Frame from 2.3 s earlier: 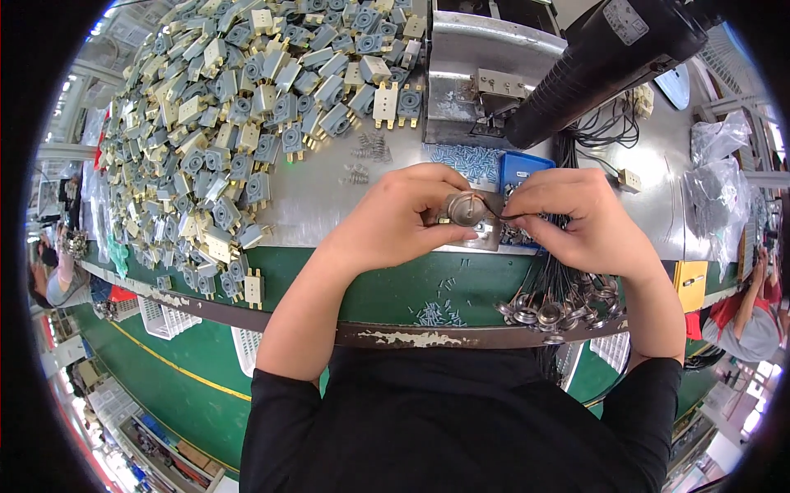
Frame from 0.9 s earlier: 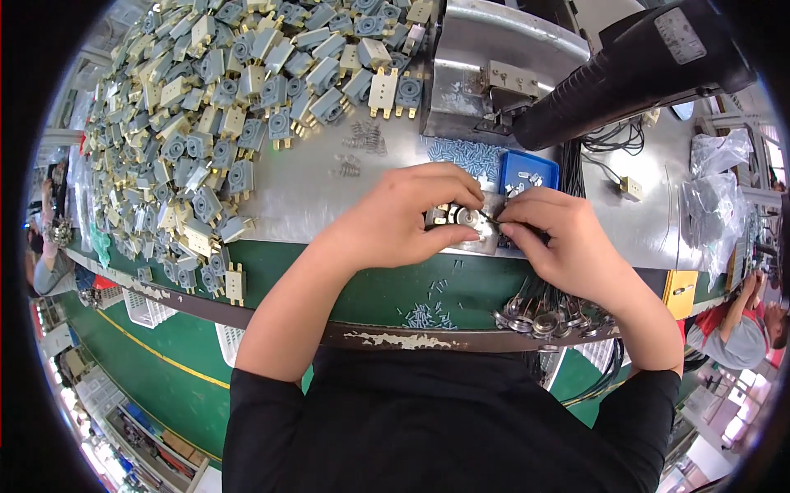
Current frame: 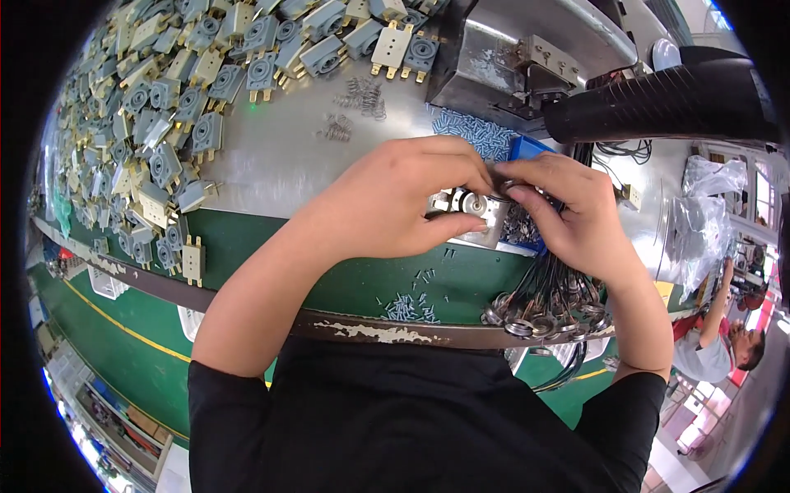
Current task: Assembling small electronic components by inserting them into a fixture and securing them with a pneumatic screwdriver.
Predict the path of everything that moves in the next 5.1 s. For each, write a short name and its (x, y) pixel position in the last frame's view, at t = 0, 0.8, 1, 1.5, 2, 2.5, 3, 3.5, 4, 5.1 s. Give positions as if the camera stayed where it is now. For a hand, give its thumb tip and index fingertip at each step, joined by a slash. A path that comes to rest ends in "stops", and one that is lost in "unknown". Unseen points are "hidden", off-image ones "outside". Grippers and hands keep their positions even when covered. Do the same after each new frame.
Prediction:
black powered screwdriver: (667, 105) (667, 105) (667, 105) (667, 105) (683, 104) hidden (702, 51) (703, 43) (710, 60) (648, 217)
right hand: (521, 197)/(506, 175) (509, 200)/(507, 184) (503, 199)/(505, 188) (505, 203)/(507, 185) (751, 159)/(665, 39) unknown

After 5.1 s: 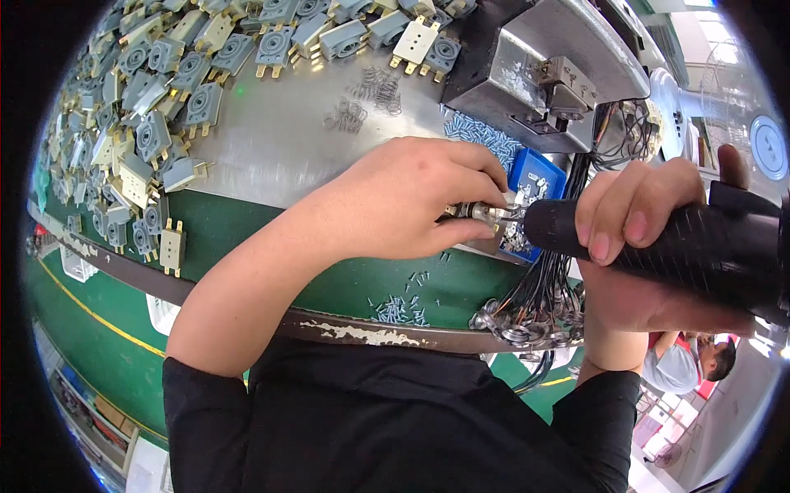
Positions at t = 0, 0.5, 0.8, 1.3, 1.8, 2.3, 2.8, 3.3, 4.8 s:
black powered screwdriver: (667, 240) (657, 253) (662, 263) (722, 132) (706, 111) (711, 111) (665, 215) (648, 214) (685, 136)
round metal capsule with black lead: (480, 212) (477, 211) (482, 209) (476, 215) (475, 213) (476, 215) (485, 211) (487, 215) (483, 240)
gray and cream switch housing: (460, 211) (459, 211) (458, 212) (457, 213) (457, 212) (456, 214) hidden hidden (459, 236)
left hand: (483, 233)/(494, 203) (477, 229)/(495, 201) (477, 229)/(497, 203) (470, 234)/(495, 206) (473, 233)/(493, 205) (473, 235)/(494, 208) (483, 228)/(491, 201) (485, 233)/(488, 208) (477, 254)/(491, 230)
right hand: (735, 335)/(690, 94) (690, 404)/(704, 195) (692, 401)/(707, 192) unknown

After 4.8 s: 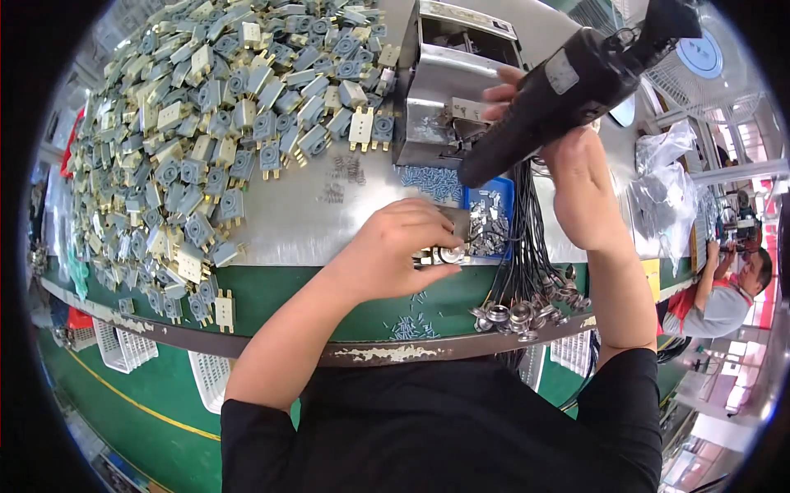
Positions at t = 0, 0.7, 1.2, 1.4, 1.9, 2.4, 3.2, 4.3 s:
round metal capsule with black lead: (452, 254) (441, 224) (396, 250) hidden hidden hidden hidden hidden
gray and cream switch housing: (433, 256) (425, 227) (453, 246) (645, 92) hidden hidden hidden hidden
round metal capsule with black lead: hidden hidden hidden hidden hidden hidden (575, 291) (414, 206)
left hand: (453, 266)/(453, 244) (441, 240)/(431, 208) (443, 248)/(420, 193) (457, 283)/(447, 239) (457, 285)/(450, 261) (462, 294)/(460, 277) (465, 286)/(465, 273) (432, 208)/(423, 202)
right hand: (561, 128)/(508, 84) (459, 247)/(464, 215) (465, 258)/(471, 222) (637, 95)/(608, 89) (593, 82)/(600, 86) (522, 227)/(536, 234) (585, 203)/(579, 212) (470, 240)/(465, 221)

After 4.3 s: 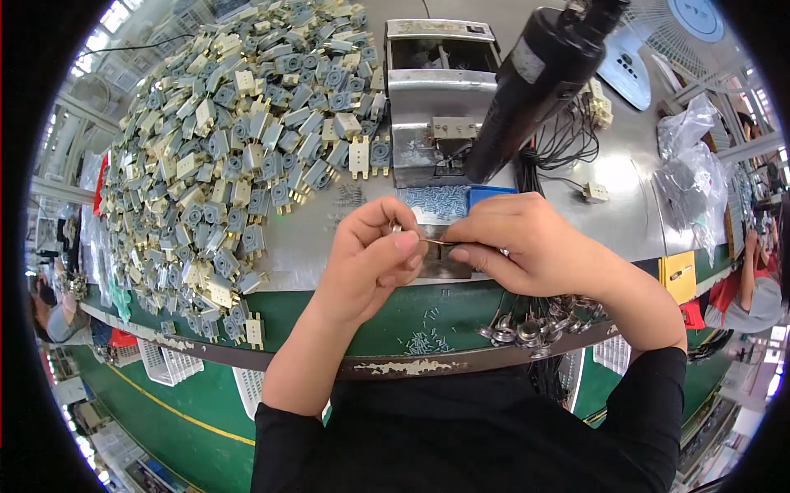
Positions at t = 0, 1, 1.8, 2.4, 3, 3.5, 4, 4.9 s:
round metal capsule with black lead: (400, 234) (434, 251) (459, 289) (436, 250) (424, 222) (433, 235) (507, 247) (531, 241)
gray and cream switch housing: hidden hidden hidden hidden (245, 284) (245, 284) (248, 286) (386, 265)
left hand: (412, 237)/(410, 229) (423, 257)/(458, 233) (453, 306)/(457, 286) (429, 250)/(453, 244) (424, 234)/(423, 215) (438, 242)/(447, 224) (267, 293)/(246, 273) (399, 276)/(381, 223)
right hand: (461, 261)/(454, 244) (465, 256)/(461, 249) (451, 287)/(482, 269) (475, 252)/(438, 232) (465, 237)/(436, 207) (477, 253)/(443, 224) (514, 246)/(502, 227) (510, 223)/(513, 212)

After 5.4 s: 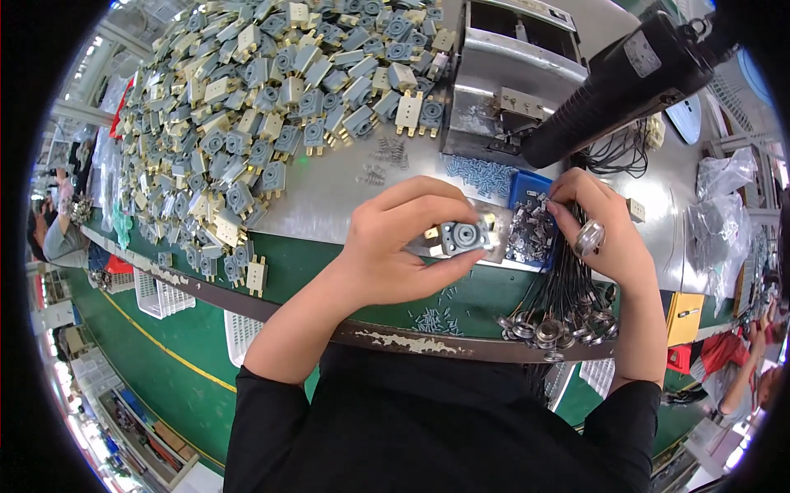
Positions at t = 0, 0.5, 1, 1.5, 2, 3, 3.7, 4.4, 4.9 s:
round metal capsule with black lead: (590, 238) (589, 246) (592, 248) (615, 243) (595, 258) (540, 196) (505, 193) (497, 203) (482, 231)
gray and cream switch housing: (463, 235) (462, 214) (482, 236) (479, 228) (479, 228) (473, 226) (473, 227) (478, 228) (465, 228)
small coil spring: hidden hidden hidden hidden (362, 179) (472, 225) (475, 226) (479, 227) hidden
left hand: (468, 246)/(472, 214) (456, 231)/(475, 202) (488, 250)/(489, 227) (406, 206)/(411, 184) (357, 197)/(350, 171) (482, 246)/(481, 225) (484, 251)/(478, 220) (484, 248)/(488, 207) (482, 247)/(490, 215)
right hand: (554, 211)/(563, 205) (554, 215)/(563, 209) (553, 216)/(558, 209) (571, 210)/(560, 205) (562, 235)/(548, 217) (559, 235)/(558, 218) (536, 219)/(528, 209) (533, 225)/(528, 217) (515, 235)/(512, 229)

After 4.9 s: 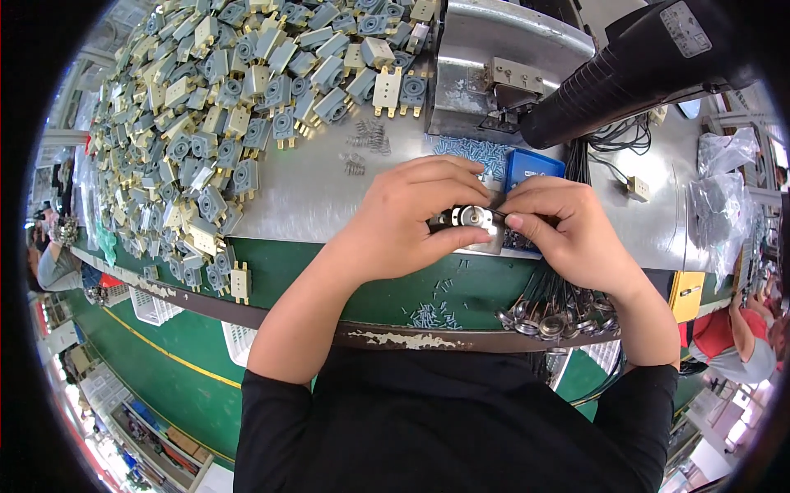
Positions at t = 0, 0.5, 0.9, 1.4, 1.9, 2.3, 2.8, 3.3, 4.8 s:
black powered screwdriver: (623, 76) (623, 76) (623, 76) (623, 76) (623, 76) (623, 76) (645, 84) (670, 44) (654, 172)
right hand: (512, 223)/(508, 216) (513, 230)/(504, 221) (525, 218)/(508, 211) (521, 201)/(512, 190) (508, 221)/(503, 207) (500, 213)/(503, 193) (694, 113)/(606, 4) unknown

